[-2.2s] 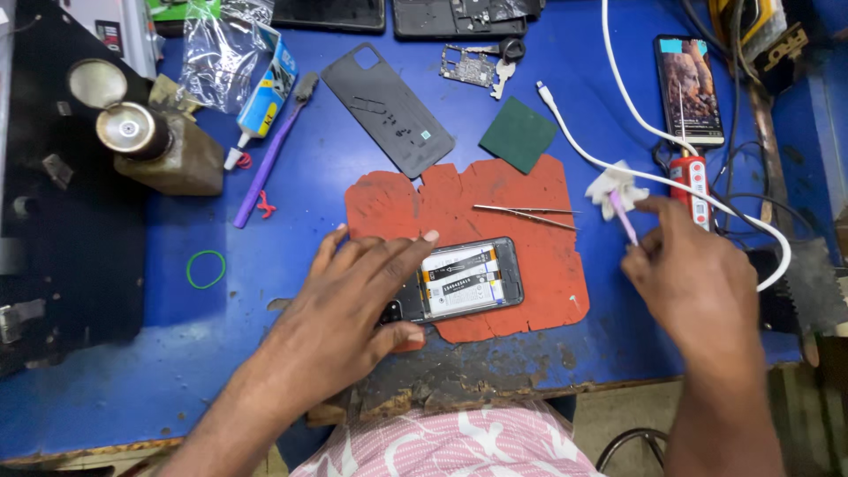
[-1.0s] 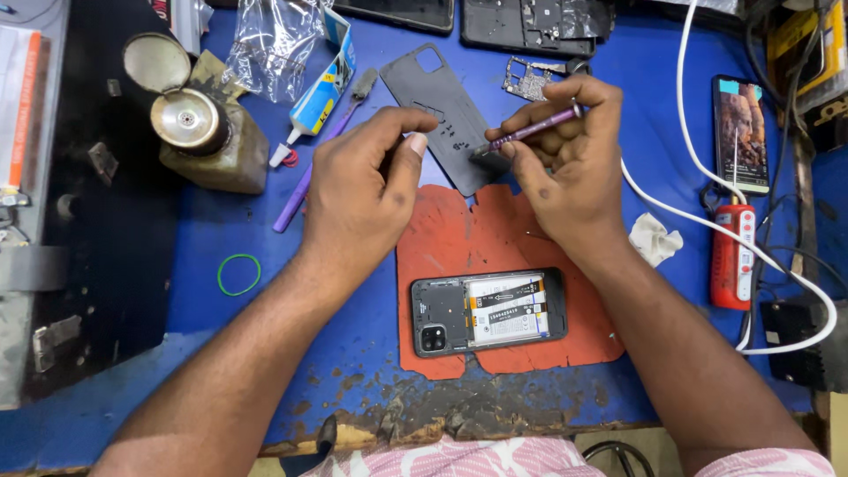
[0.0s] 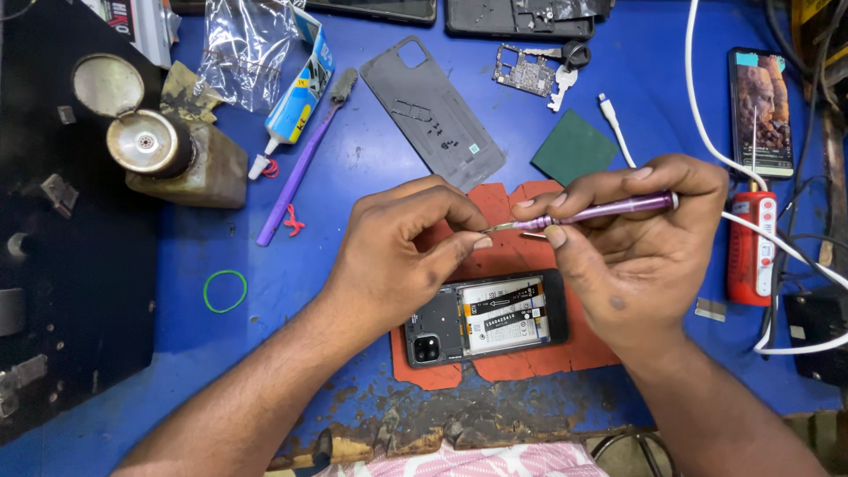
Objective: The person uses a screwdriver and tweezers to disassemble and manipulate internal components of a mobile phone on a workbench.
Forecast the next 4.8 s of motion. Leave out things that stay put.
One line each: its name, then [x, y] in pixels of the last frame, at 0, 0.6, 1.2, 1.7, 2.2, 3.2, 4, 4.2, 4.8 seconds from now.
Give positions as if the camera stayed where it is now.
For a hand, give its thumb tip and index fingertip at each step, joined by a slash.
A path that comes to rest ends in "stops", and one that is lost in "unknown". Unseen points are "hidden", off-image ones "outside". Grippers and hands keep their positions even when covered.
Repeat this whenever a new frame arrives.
purple precision screwdriver: [588, 213] [576, 224] [492, 292] [471, 287] [488, 293] [477, 306] [797, 80] [772, 86] [763, 71]
left hand: [479, 241]/[471, 227] [480, 242]/[474, 226] [384, 141]/[400, 129] [394, 146]/[406, 136] [400, 151]/[408, 138] [402, 158]/[411, 143] [406, 251]/[401, 245] [413, 263]/[401, 272] [412, 253]/[411, 261]
right hand: [559, 223]/[637, 184] [543, 232]/[610, 201] [486, 301]/[511, 283] [466, 305]/[488, 280] [456, 305]/[478, 278] [463, 317]/[464, 291] [719, 116]/[749, 74] [749, 101]/[773, 74] [760, 91]/[771, 74]

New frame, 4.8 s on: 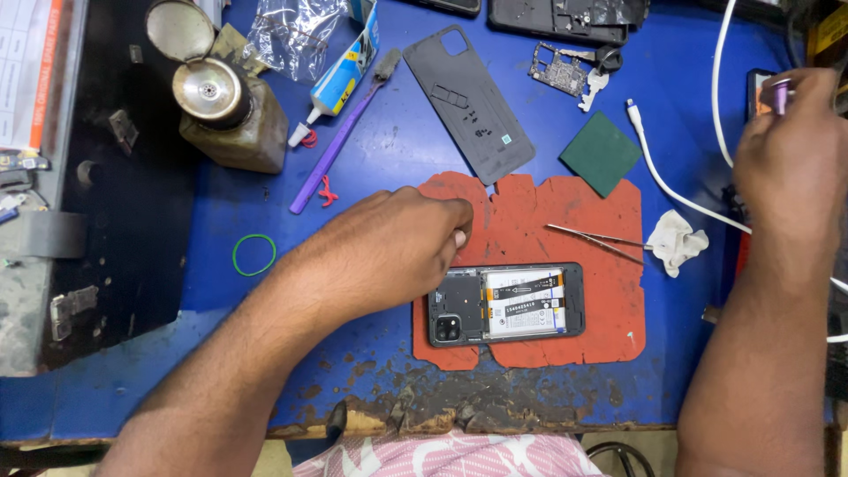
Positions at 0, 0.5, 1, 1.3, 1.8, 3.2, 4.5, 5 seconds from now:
purple precision screwdriver: [780, 97] [787, 100] [624, 108] [576, 115] [581, 150] [588, 189] [547, 260] [530, 289]
left hand: [448, 237]/[444, 246] [449, 234]/[445, 240] [451, 220]/[449, 229] [447, 200]/[445, 189] [479, 193]/[471, 163] [494, 206]/[485, 197] [458, 171]/[465, 161] [461, 178]/[460, 170]
right hand: [776, 115]/[788, 100] [788, 124]/[799, 106] [637, 95]/[629, 102] [568, 113]/[605, 93] [581, 149]/[625, 133] [587, 193]/[641, 176] [542, 267]/[567, 254] [526, 301]/[551, 288]

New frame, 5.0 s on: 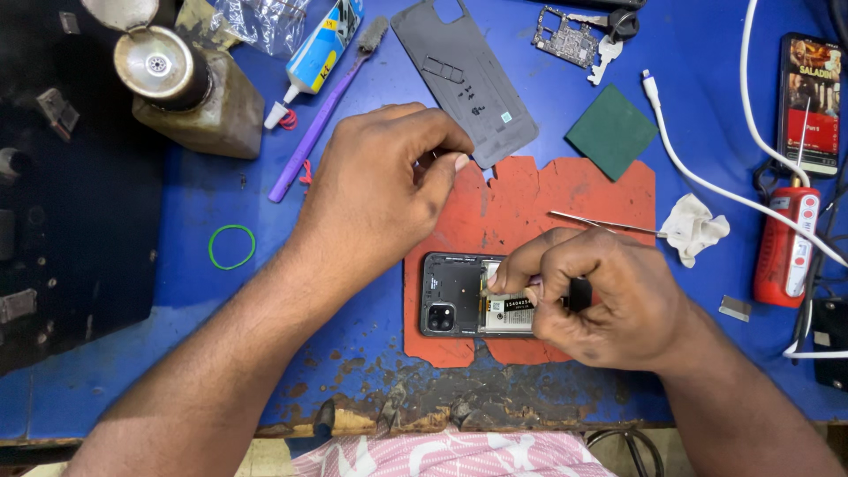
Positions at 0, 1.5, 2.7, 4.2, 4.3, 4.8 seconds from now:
purple precision screwdriver: [533, 282] hidden [624, 224] [484, 264] [482, 264] [450, 260]
left hand: [458, 159]/[458, 151] [472, 200]/[473, 185] [501, 226]/[491, 211] [411, 57]/[442, 87] [406, 55]/[440, 88] [406, 68]/[432, 91]
right hand: [529, 294]/[556, 282] [509, 340]/[514, 315] [586, 231]/[678, 199] [473, 269]/[509, 252] [471, 272]/[503, 256] [460, 286]/[461, 266]

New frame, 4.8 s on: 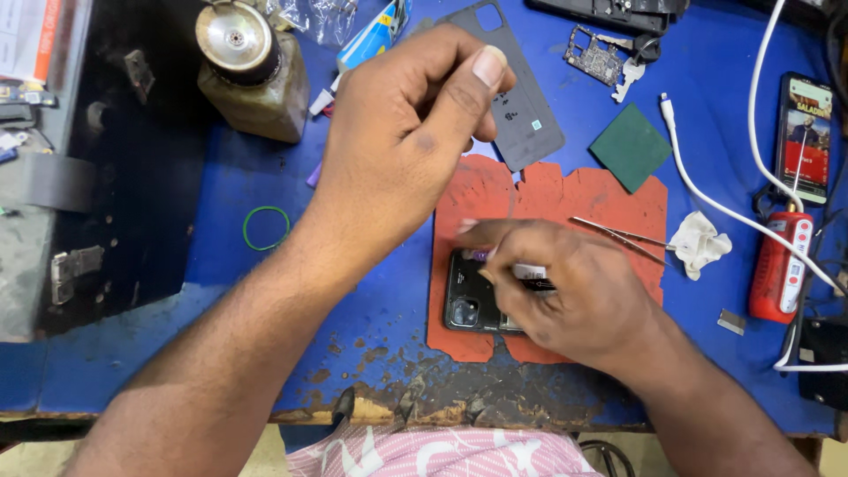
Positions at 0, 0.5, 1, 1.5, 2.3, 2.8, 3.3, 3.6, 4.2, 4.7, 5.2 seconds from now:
purple precision screwdriver: [485, 256] [479, 256] [483, 257] [522, 239] [620, 147] [635, 176] [639, 181] [625, 231] [529, 264] [504, 266] [502, 264]
left hand: [488, 66]/[500, 91] [494, 69]/[502, 90] [501, 82]/[503, 97] [507, 86]/[505, 98] [505, 144]/[510, 116] [533, 178]/[522, 166] [526, 182]/[520, 169] [518, 171]/[507, 156] [516, 153]/[500, 144] [518, 150]/[502, 141] [515, 158]/[501, 146]
right hand: [491, 281]/[497, 261] [493, 279]/[503, 258] [494, 282]/[507, 263] [496, 251]/[525, 225] [612, 149]/[661, 131] [629, 177]/[689, 170] [633, 183]/[697, 182] [622, 231]/[695, 224] [519, 270]/[553, 268] [501, 285]/[520, 265] [507, 283]/[515, 262]

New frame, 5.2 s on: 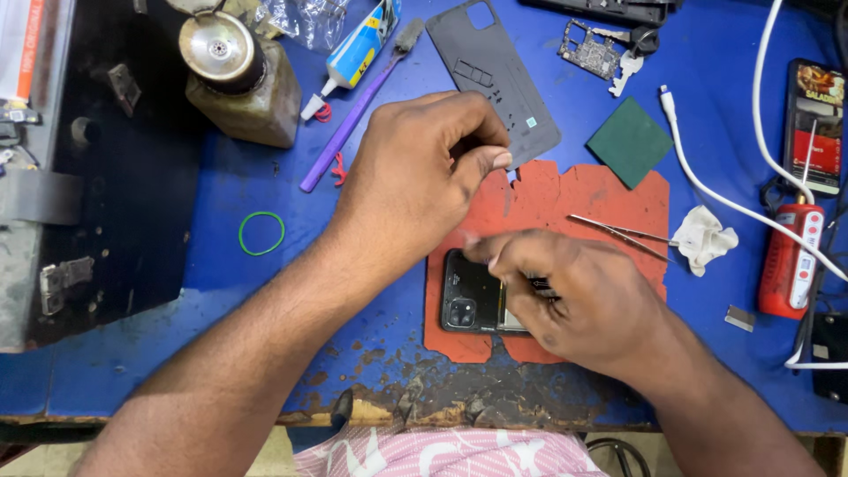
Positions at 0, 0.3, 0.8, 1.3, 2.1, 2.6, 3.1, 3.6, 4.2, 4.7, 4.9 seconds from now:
purple precision screwdriver: [494, 262] [495, 260] [598, 230] [649, 208] [659, 208] [550, 318] hidden hidden [506, 323] [510, 320] [512, 319]
left hand: [504, 156]/[489, 144] [506, 159]/[492, 147] [510, 170]/[495, 156] [534, 209]/[518, 193] [529, 216]/[513, 194] [472, 256]/[471, 245] [468, 254]/[465, 245] [468, 249]/[467, 237] [485, 228]/[502, 218] [483, 223]/[504, 215] [493, 234]/[502, 219]
right hand: [500, 281]/[507, 260] [482, 272]/[509, 253] [553, 236]/[619, 211] [604, 212]/[703, 203] [616, 209]/[706, 203] [555, 328]/[578, 330] [525, 347]/[535, 326] [539, 357]/[531, 343] [525, 357]/[524, 341] stops

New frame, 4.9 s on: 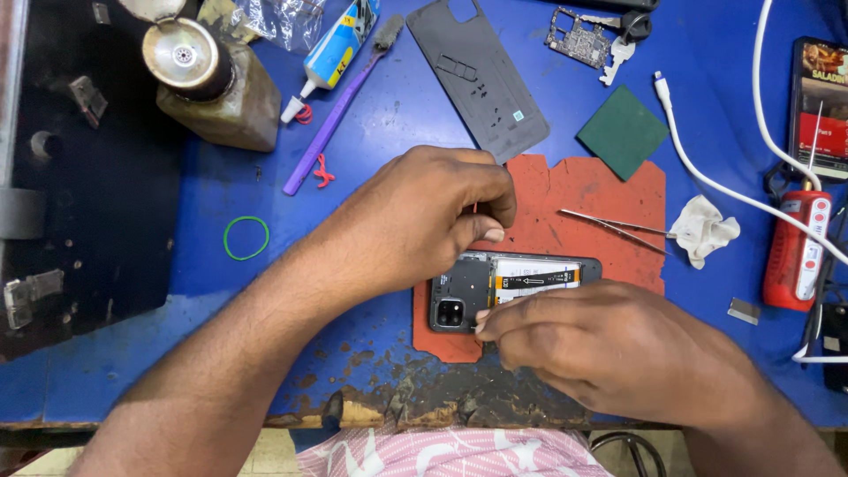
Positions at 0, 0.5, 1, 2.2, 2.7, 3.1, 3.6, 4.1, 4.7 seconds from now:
purple precision screwdriver: [507, 319] [511, 315] [615, 247] [525, 327] hidden hidden hidden hidden [507, 306]
left hand: [485, 232]/[493, 216] [503, 246]/[492, 217] [503, 251]/[488, 221] [466, 253]/[474, 244] [467, 265]/[469, 249] [466, 264]/[468, 248] [481, 233]/[481, 219] [497, 170]/[495, 153] [496, 160]/[490, 143]
right hand: [523, 358]/[514, 342] [520, 339]/[521, 319] [580, 251]/[652, 238] [518, 345]/[561, 350] [499, 355]/[518, 336] [506, 374]/[501, 354] [500, 376]/[500, 359] [497, 375]/[484, 355] [503, 354]/[468, 265]

